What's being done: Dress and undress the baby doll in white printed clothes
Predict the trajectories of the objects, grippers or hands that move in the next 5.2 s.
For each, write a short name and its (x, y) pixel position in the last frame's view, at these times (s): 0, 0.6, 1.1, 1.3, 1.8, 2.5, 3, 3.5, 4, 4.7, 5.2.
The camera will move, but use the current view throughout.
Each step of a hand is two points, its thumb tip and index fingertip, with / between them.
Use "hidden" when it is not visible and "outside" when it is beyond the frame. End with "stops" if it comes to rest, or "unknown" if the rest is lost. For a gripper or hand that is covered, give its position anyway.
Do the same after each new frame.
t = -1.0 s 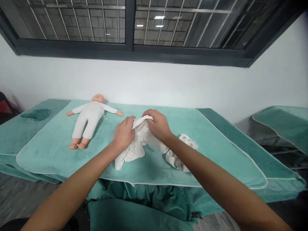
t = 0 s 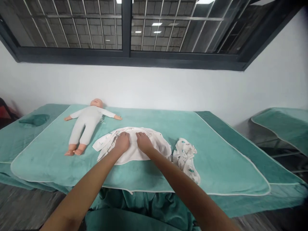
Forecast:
white printed baby shirt: (133, 145) (132, 141) (133, 141) (132, 140) (135, 141) (136, 139) (136, 140) (137, 139) (137, 139) (131, 140) (130, 140)
left hand: (126, 138)/(128, 137) (125, 129)/(123, 125) (126, 130)/(123, 126) (126, 130)/(123, 126) (125, 130)/(123, 126) (126, 131)/(124, 127) (126, 131)/(125, 127) (126, 131)/(125, 127) (125, 131)/(125, 129) (106, 142)/(110, 138) (97, 131)/(96, 126)
right hand: (140, 138)/(136, 136) (138, 132)/(138, 124) (136, 133)/(132, 129) (136, 136)/(132, 133) (155, 127)/(156, 129) (160, 125)/(161, 127) (166, 126)/(168, 129) (172, 128)/(173, 124) (163, 126)/(160, 125) (125, 139)/(126, 132) (122, 136)/(123, 130)

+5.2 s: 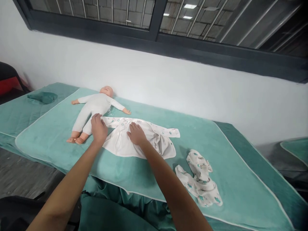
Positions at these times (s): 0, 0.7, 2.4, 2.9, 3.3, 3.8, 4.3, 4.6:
baby doll: (96, 106) (96, 106) (116, 112) (145, 134) (143, 139) stops
white printed baby shirt: (137, 139) (140, 140) (138, 138) (138, 138) (138, 138) (133, 136) (130, 135) (128, 136)
left hand: (102, 121)/(102, 116) (120, 147)/(122, 147) (108, 115)/(110, 111) (138, 140)/(137, 135) unknown
right hand: (128, 132)/(130, 125) (123, 140)/(127, 132) (125, 88)/(128, 86) (150, 111)/(154, 110) (121, 126)/(122, 123) (127, 120)/(128, 120) (125, 124)/(128, 124) (126, 122)/(126, 122)

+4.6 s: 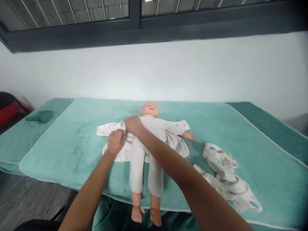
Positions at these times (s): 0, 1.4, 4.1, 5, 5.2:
baby doll: (149, 140) (142, 141) (132, 133) (137, 144) (137, 144)
white printed baby shirt: (129, 142) (158, 145) (161, 138) (142, 137) (141, 138)
left hand: (123, 132)/(123, 133) (146, 122)/(147, 128) (159, 121)/(160, 121) (136, 117)/(138, 116) (137, 124)/(136, 123)
right hand: (125, 126)/(126, 126) (153, 129)/(152, 120) unknown

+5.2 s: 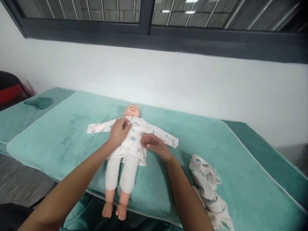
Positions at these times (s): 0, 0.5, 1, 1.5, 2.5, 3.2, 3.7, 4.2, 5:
baby doll: (128, 144) (128, 144) (128, 144) (128, 144) (128, 144) (128, 144) (125, 144) (129, 132) (125, 134)
white printed baby shirt: (130, 138) (123, 141) (120, 138) (124, 138) (124, 139) (125, 140) (123, 141) (128, 128) (117, 134)
white printed baby pants: (208, 191) (208, 191) (208, 191) (208, 191) (208, 191) (208, 191) (208, 191) (208, 191) (199, 189)
left hand: (129, 125)/(129, 124) (116, 134)/(119, 132) (101, 126)/(100, 119) (95, 126)/(95, 118) (101, 131)/(105, 128) (104, 134)/(108, 131) (115, 131)/(117, 129) (120, 123)/(120, 120) (111, 173)/(115, 161)
right hand: (146, 146)/(142, 138) (143, 166)/(144, 168) (144, 164)/(142, 164) (168, 143)/(170, 136) (132, 139)/(136, 142) (143, 135)/(143, 141) (144, 137)/(146, 141) (144, 129)/(147, 126) (199, 164)/(199, 161)

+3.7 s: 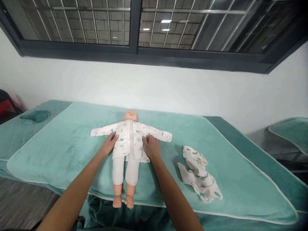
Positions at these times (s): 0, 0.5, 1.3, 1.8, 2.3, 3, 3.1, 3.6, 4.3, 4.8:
baby doll: (128, 145) (130, 134) (132, 132) stops
white printed baby shirt: (129, 139) (131, 129) (128, 131) stops
white printed baby pants: (198, 175) (198, 175) (194, 174) (190, 171) (137, 161) (113, 168) (116, 168) (112, 177) (120, 175) (124, 187)
left hand: (118, 135)/(119, 133) (122, 127)/(120, 125) (120, 171)/(122, 160) (130, 173)/(135, 165) (121, 150)/(126, 136) (106, 141)/(114, 137) (107, 132)/(118, 128) (112, 145)/(119, 138) (121, 159)/(126, 154) (133, 168)/(133, 167)
right hand: (144, 137)/(146, 141) (143, 130)/(145, 127) (191, 153)/(190, 150) (180, 150)/(180, 152) (133, 148)/(133, 147) (118, 129)/(123, 133) (120, 121)/(123, 126) (121, 169)/(126, 166) (130, 156)/(126, 156) (137, 164)/(136, 169)

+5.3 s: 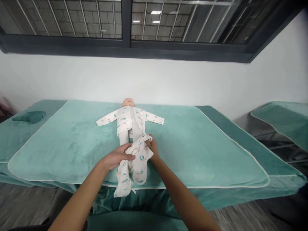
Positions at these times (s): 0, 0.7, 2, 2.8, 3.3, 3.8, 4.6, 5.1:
white printed baby pants: (134, 163) (135, 144) (132, 146) (133, 147) (132, 146) (131, 145) (135, 154) (135, 162)
left hand: (137, 156)/(138, 148) (135, 127)/(135, 125) (125, 130)/(126, 130) (126, 128)/(126, 131) (124, 129)/(123, 132) (131, 135)/(128, 130) (126, 148)/(126, 147) (123, 167)/(121, 165)
right hand: (145, 137)/(147, 142) (145, 123)/(145, 125) (129, 128)/(128, 128) (130, 130)/(130, 129) (129, 137)/(126, 133) (129, 131)/(127, 133) (131, 143)/(128, 142) (130, 149)/(130, 148)

